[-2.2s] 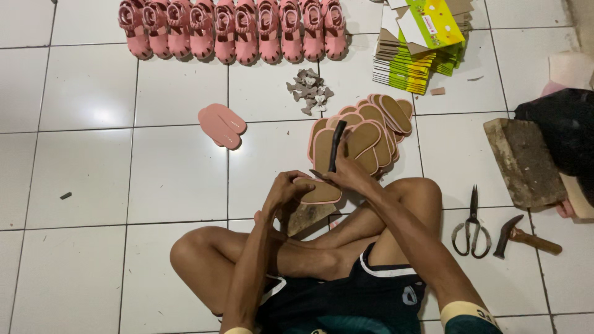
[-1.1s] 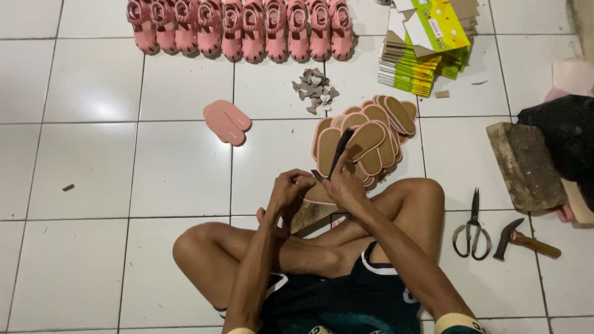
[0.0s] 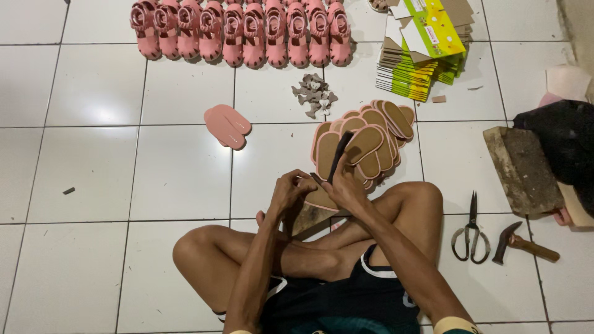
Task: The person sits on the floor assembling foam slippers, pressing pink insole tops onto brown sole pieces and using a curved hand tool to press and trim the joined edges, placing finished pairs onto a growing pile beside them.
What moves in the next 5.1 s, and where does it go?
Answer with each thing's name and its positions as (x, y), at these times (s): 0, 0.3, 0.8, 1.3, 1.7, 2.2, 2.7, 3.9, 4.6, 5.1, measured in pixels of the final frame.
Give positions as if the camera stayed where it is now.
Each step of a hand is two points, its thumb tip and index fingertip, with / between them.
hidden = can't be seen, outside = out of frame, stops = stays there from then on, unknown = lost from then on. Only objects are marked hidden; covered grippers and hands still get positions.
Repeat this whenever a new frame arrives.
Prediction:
right hand: (322, 182)/(348, 146) (323, 192)/(350, 162) (322, 192)/(348, 159) (325, 184)/(352, 152) (326, 185)/(355, 156) (325, 195)/(348, 160) (324, 188)/(346, 151) (326, 185)/(350, 147) (328, 190)/(352, 155) (325, 194)/(346, 157)

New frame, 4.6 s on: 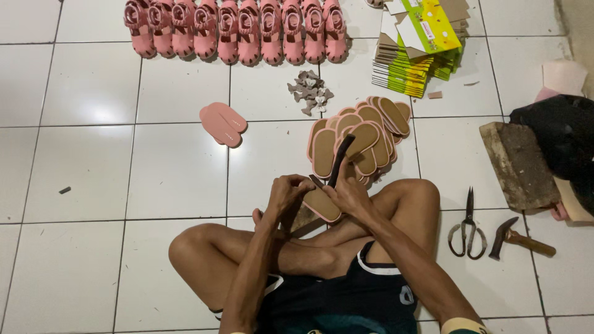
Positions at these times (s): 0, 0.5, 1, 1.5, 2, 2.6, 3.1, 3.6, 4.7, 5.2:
right hand: (325, 187)/(349, 152) (322, 191)/(343, 154) (322, 186)/(336, 144) (320, 183)/(338, 139) (327, 185)/(344, 146) (327, 188)/(341, 149) (323, 182)/(336, 141) (324, 181)/(339, 139) (329, 185)/(347, 147) (323, 179)/(342, 137)

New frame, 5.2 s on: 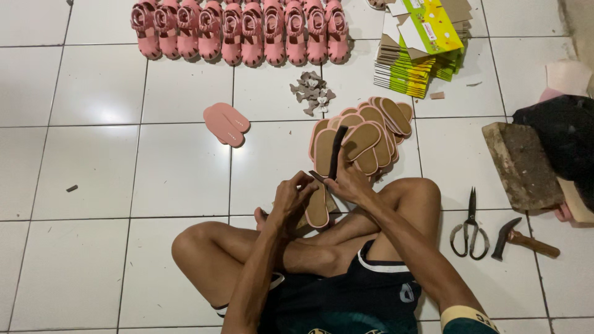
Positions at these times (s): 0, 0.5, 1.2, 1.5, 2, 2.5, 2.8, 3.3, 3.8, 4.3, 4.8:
right hand: (325, 179)/(344, 137) (331, 180)/(347, 139) (329, 181)/(353, 144) (323, 179)/(339, 136) (326, 181)/(343, 140) (328, 186)/(343, 145) (322, 178)/(335, 134) (328, 182)/(344, 145) (326, 183)/(335, 142) (324, 176)/(336, 133) (325, 180)/(338, 138)

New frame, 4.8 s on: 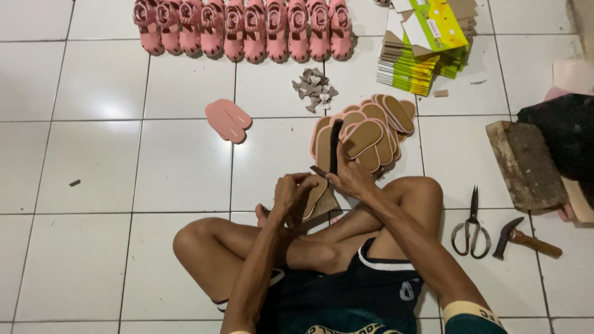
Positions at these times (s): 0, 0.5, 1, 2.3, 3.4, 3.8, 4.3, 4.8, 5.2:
black curved hand tool: (333, 151) (331, 159) (327, 155) (335, 151) (326, 163) (341, 153) (331, 166) (328, 153) (347, 151)
right hand: (327, 177)/(340, 135) (329, 184)/(339, 144) (324, 181)/(334, 139) (329, 174)/(344, 134) (327, 185)/(330, 144) (334, 175)/(350, 134) (328, 188)/(341, 150) (319, 177)/(333, 158) (332, 172)/(341, 155)

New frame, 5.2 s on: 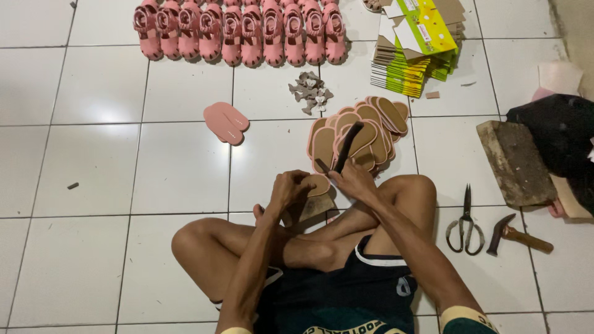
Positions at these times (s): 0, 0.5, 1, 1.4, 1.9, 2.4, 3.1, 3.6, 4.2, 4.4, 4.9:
black curved hand tool: (343, 152) (328, 164) (327, 154) (331, 164) (328, 157) (342, 167) (329, 169) (327, 164) (330, 162) (330, 172) (331, 167)
brown insole with pink edge: (309, 186) (309, 190) (312, 188) (312, 190) (314, 189) (317, 186) (313, 189) (312, 190) (314, 191) (314, 193) (317, 196)
right hand: (328, 173)/(337, 156) (321, 185)/(334, 163) (319, 177)/(334, 162) (324, 186)/(335, 167) (318, 178)/(333, 163) (330, 188)/(340, 174) (321, 189)/(335, 175) (318, 185)/(334, 170) (320, 182)/(333, 171) (322, 191)/(334, 184) (320, 186)/(335, 180)

